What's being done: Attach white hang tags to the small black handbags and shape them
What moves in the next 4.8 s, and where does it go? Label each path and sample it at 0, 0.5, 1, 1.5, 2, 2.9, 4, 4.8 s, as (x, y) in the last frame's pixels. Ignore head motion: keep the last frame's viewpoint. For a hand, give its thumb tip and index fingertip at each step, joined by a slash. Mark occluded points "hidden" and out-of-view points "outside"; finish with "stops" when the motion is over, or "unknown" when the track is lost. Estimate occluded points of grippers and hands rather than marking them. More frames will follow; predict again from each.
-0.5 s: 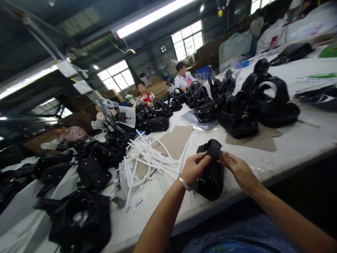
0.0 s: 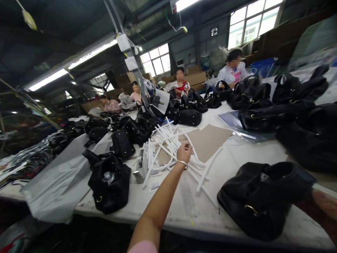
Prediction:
small black handbag: (246, 194) (254, 198) (232, 188) (224, 181) (223, 184) (219, 185) (228, 189) (243, 198)
white foam strip: hidden (177, 127) (224, 164) (253, 163) (273, 165) (269, 160) (277, 175) (305, 183)
left hand: (192, 147)/(192, 145) (179, 135)/(178, 136) (242, 171)/(238, 168) (262, 169)/(256, 165) (287, 170)/(278, 167) (290, 168)/(277, 161) (303, 181)/(291, 180) (309, 192)/(306, 186)

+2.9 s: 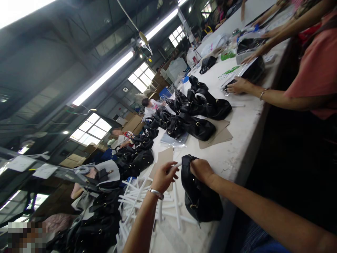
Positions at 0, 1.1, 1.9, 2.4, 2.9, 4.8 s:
small black handbag: (200, 191) (203, 190) (210, 187) (213, 179) (213, 180) (192, 141)
white foam strip: (177, 165) (182, 174) (189, 168) (181, 163) hidden hidden
left hand: (178, 168)/(178, 164) (185, 170)/(189, 169) (186, 178)/(188, 172) (194, 190)/(194, 182) (201, 194)/(196, 188) (149, 163)/(144, 162)
right hand: (190, 164)/(191, 166) (196, 178)/(189, 174) (198, 179)/(191, 169) (193, 172)/(191, 165) (196, 177)/(195, 175) unknown

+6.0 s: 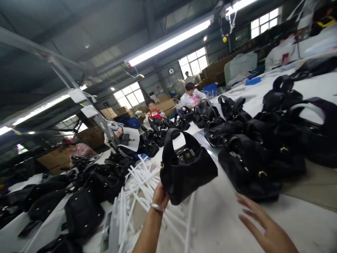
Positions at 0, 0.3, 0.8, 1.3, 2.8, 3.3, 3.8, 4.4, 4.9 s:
small black handbag: (187, 171) (221, 233) outside outside outside (239, 252) stops
left hand: (169, 179)/(169, 176) (185, 224)/(192, 227) outside/(206, 243) (203, 241)/(204, 230) (223, 229)/(209, 205) outside outside outside outside
right hand: (240, 217)/(239, 197) (277, 233)/(255, 206) (272, 233)/(258, 212) outside/(285, 230) outside unknown

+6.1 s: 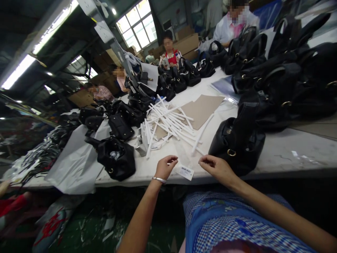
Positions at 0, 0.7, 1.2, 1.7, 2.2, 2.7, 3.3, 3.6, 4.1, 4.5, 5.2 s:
white hang tag with string: (186, 172) (180, 163) (187, 165) (188, 169) (188, 173) (187, 170) (195, 167) (204, 166) (269, 148) (309, 143) (297, 121)
left hand: (179, 162)/(179, 159) (188, 162)/(187, 157) (198, 163)/(195, 157) (198, 165)/(196, 157) (201, 166)/(200, 159) (199, 164)/(198, 158) (197, 161)/(202, 159) (196, 160)/(197, 158) (228, 157)/(230, 154) (236, 156)/(227, 148) (218, 151)/(216, 145)
right hand: (199, 163)/(199, 164) (202, 161)/(203, 161) (205, 160)/(206, 159) (206, 160)/(207, 159) (206, 161)/(207, 160) (207, 161)/(209, 161) (207, 161)/(207, 166) (208, 165)/(205, 163) (237, 164)/(232, 164) (271, 160)/(265, 158) (255, 147)/(245, 138)

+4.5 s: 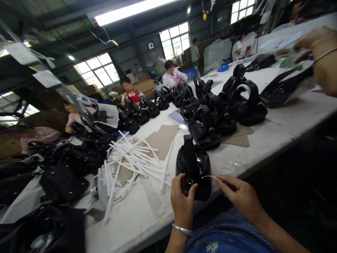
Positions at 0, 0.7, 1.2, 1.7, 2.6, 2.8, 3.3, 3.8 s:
small black handbag: (193, 167) (191, 168) (193, 168) (195, 169) (206, 173) (204, 169) (199, 170) (197, 167)
white hang tag with string: (210, 177) (195, 164) (200, 169) (220, 189) (223, 191) (219, 188) (199, 186) (176, 171)
left hand: (193, 184)/(186, 177) (180, 183)/(178, 176) (182, 184)/(179, 178) (182, 142)/(196, 131) (189, 145)/(196, 140) (195, 146)/(200, 140) (175, 170)/(174, 163) (176, 174)/(175, 169)
right hand: (215, 181)/(212, 179) (205, 169)/(197, 163) (208, 172)/(201, 167) (228, 191)/(223, 189) (232, 196)/(228, 192) (228, 193)/(224, 190) (206, 189)/(203, 187) (181, 173)/(180, 171)

